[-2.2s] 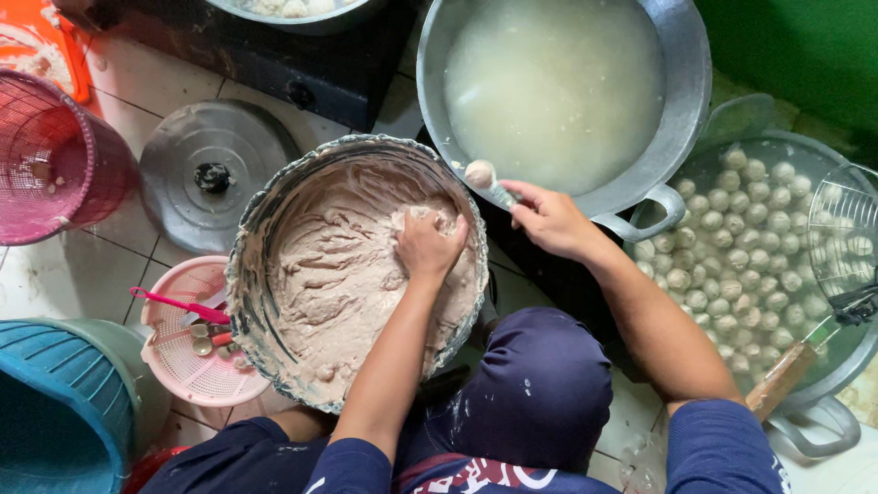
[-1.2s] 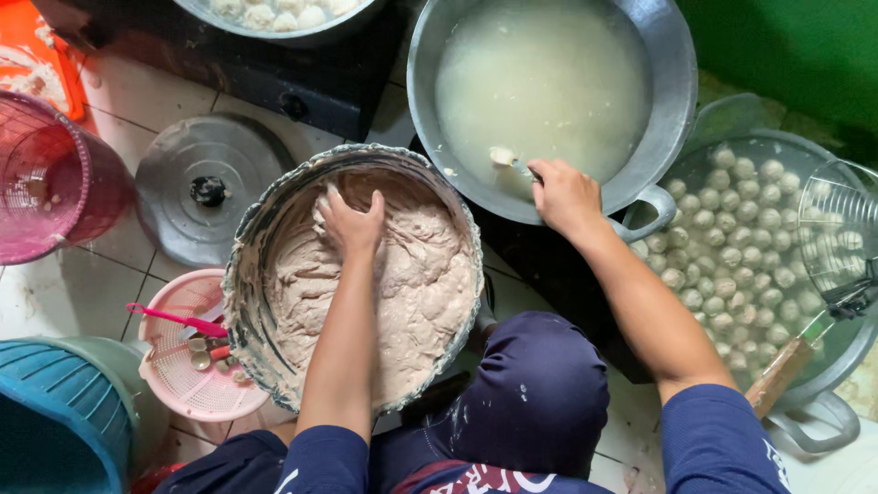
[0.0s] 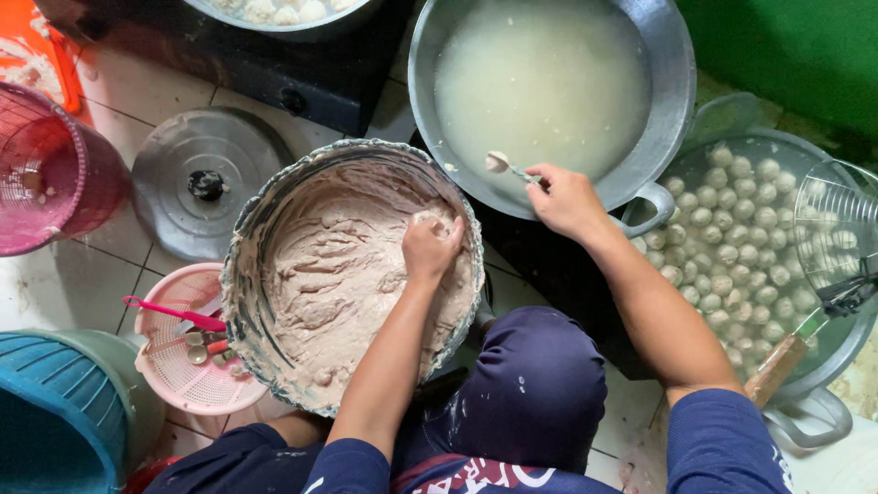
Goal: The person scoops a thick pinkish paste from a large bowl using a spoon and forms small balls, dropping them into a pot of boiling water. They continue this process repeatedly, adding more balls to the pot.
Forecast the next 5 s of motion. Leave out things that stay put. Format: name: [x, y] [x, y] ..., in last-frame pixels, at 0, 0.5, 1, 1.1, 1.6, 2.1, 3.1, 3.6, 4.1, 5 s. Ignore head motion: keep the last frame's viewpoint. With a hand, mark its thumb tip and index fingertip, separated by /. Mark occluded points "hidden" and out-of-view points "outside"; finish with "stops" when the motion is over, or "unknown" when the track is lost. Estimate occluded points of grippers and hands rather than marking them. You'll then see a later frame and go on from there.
small scoop spoon with teal handle: [513, 170] [472, 223] [501, 174] [472, 205] [491, 185] [503, 173] [489, 185] [493, 189] [467, 218] [525, 158]
left hand: [461, 219]/[441, 226] [466, 216]/[457, 212] [456, 212]/[441, 220] [456, 209]/[441, 216] [411, 236]/[365, 231] [440, 218]/[437, 229] [459, 204]/[442, 214] [461, 218]/[439, 224] [459, 216]/[443, 217] [425, 210]/[406, 205]
right hand: [529, 184]/[528, 169] [493, 235]/[479, 221] [521, 195]/[513, 174] [500, 219]/[488, 198] [507, 204]/[497, 186] [519, 194]/[518, 180] [516, 201]/[509, 179] [512, 209]/[501, 189] [492, 235]/[477, 211] [537, 180]/[538, 158]

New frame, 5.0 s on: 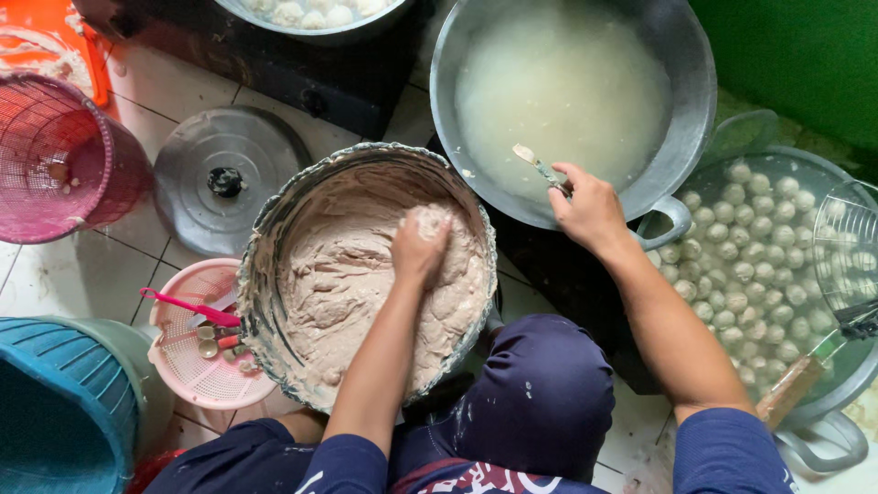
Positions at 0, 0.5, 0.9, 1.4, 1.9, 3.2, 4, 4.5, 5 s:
small scoop spoon with teal handle: [540, 167] [481, 224] [525, 178] [479, 228] [535, 171] [358, 280] [371, 276] [382, 269] [520, 184]
left hand: [439, 215]/[420, 210] [473, 216]/[463, 214] [467, 223]/[446, 230] [472, 217]/[462, 216] [426, 245]/[422, 251] [379, 298]/[370, 297] [382, 299]/[372, 296] [382, 298]/[371, 295] [385, 261]/[364, 265]
right hand: [552, 190]/[554, 168] [502, 242]/[494, 225] [536, 199]/[532, 182] [500, 244]/[486, 222] [546, 188]/[544, 161] [382, 294]/[368, 266] [399, 293]/[380, 263] [408, 284]/[393, 255] [531, 196]/[532, 186]

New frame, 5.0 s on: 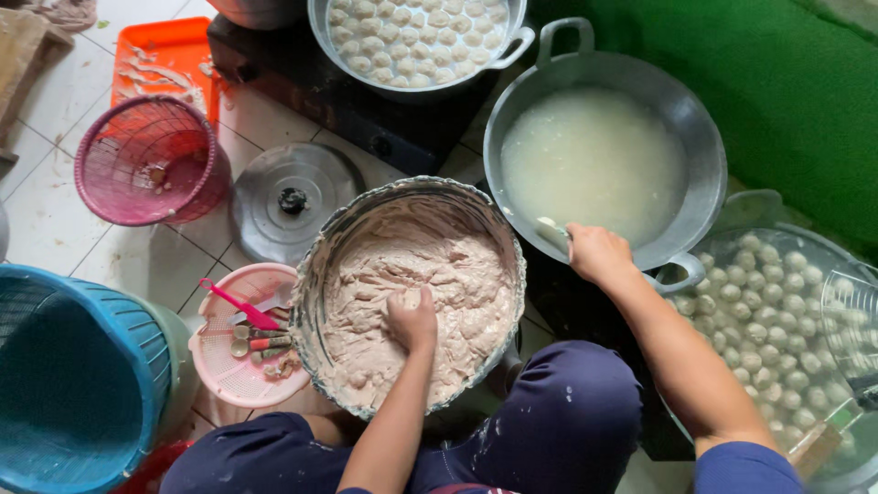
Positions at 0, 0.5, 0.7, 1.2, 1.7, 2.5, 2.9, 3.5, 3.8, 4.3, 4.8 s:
small scoop spoon with teal handle: [557, 231] [525, 236] [517, 242] [571, 207] [514, 254] [511, 253] [560, 214] [532, 240] [512, 254] [559, 203] [528, 238]
left hand: [426, 288]/[405, 290] [504, 234]/[489, 242] [505, 240]/[496, 238] [502, 243]/[482, 251] [508, 249]/[497, 244] [504, 244]/[495, 243] [425, 232]/[386, 222] [502, 242]/[492, 246] [504, 247]/[497, 246] [495, 263]/[475, 246] [511, 239]/[496, 242]
right hand: [567, 241]/[567, 234] [547, 248]/[539, 233] [533, 259]/[522, 238] [577, 221]/[572, 203] [534, 265]/[518, 253] [528, 264]/[516, 249] [568, 232]/[566, 210] [553, 253]/[551, 243] [530, 270]/[521, 256] [571, 218]/[569, 207] [547, 250]/[545, 238]

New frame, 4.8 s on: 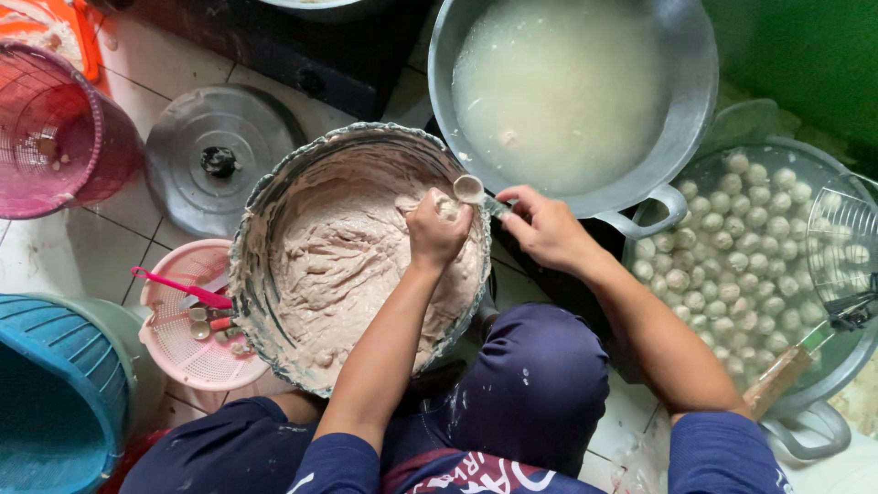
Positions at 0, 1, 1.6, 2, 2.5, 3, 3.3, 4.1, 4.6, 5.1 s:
small scoop spoon with teal handle: [486, 200] [478, 211] [533, 160] [470, 223] [523, 163] [542, 153] [512, 175] [530, 168] [477, 225] [530, 163]
left hand: [467, 201]/[451, 207] [468, 207]/[451, 208] [466, 213]/[444, 223] [466, 214]/[456, 213] [352, 307]/[312, 312] [424, 286]/[407, 278] [456, 210]/[444, 220] [467, 217]/[441, 220] [470, 211]/[461, 209] [469, 216]/[448, 225]
right hand: [508, 214]/[506, 197] [501, 225]/[493, 205] [540, 180]/[539, 159] [489, 239]/[476, 222] [536, 178]/[532, 159] [553, 173]/[553, 151] [528, 195]/[526, 182] [540, 185]/[535, 161] [494, 240]/[477, 222] [536, 190]/[528, 168]

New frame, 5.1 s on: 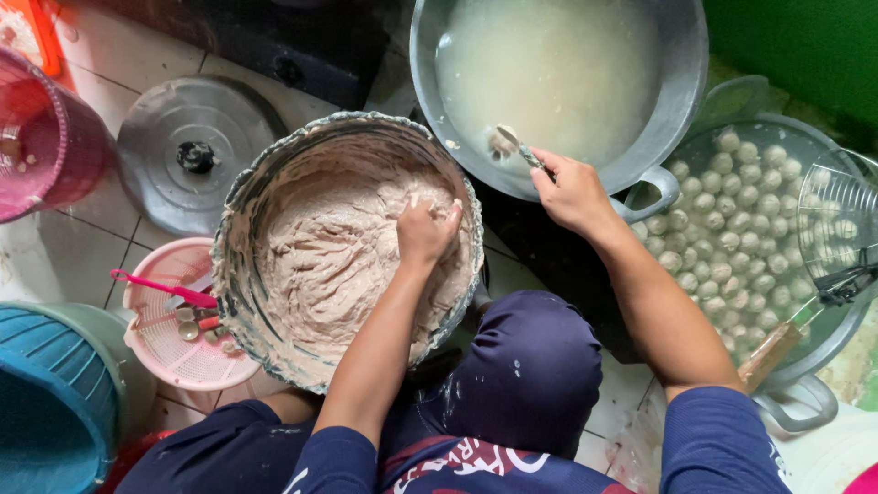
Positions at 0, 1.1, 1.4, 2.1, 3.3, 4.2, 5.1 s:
small scoop spoon with teal handle: [523, 150] [479, 199] [470, 212] [476, 205] [475, 200] [473, 204] [471, 209]
left hand: [461, 206]/[440, 214] [457, 201]/[441, 199] [465, 207]/[452, 196] stops
right hand: [529, 176]/[521, 154] [501, 214]/[488, 195] [492, 225]/[473, 214] [498, 221]/[484, 199] [493, 217]/[488, 201] [494, 215]/[486, 198] [491, 227]/[477, 207]

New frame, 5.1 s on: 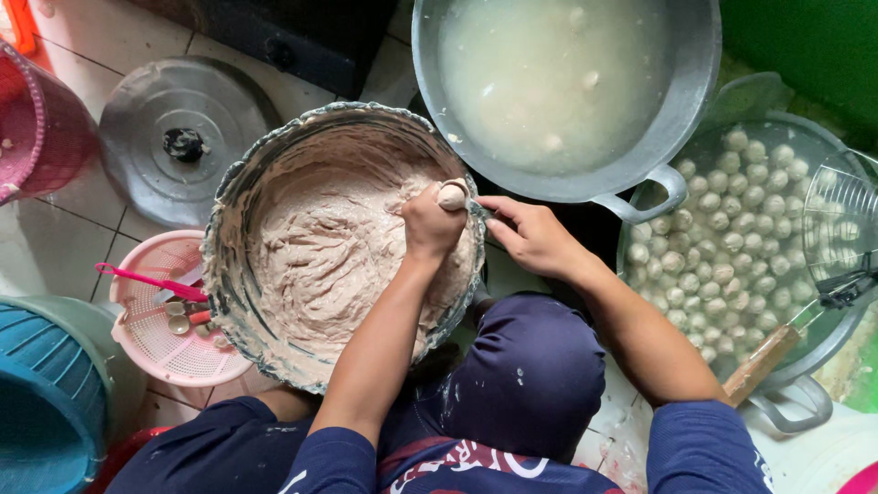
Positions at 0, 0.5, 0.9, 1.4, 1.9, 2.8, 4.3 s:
small scoop spoon with teal handle: [471, 204] [521, 140] [533, 138] [487, 186] [488, 173] [495, 157] [320, 294]
left hand: [463, 198]/[451, 194] [395, 286]/[355, 283] [416, 267]/[386, 265] [466, 185]/[447, 192] [462, 195]/[436, 191] [412, 181]/[411, 197] [401, 255]/[407, 247]
right hand: [491, 223]/[476, 203] [533, 162]/[530, 137] [544, 158]/[543, 135] [510, 203]/[504, 184] [508, 192]/[495, 172] [509, 186]/[501, 159] [389, 334]/[361, 270]

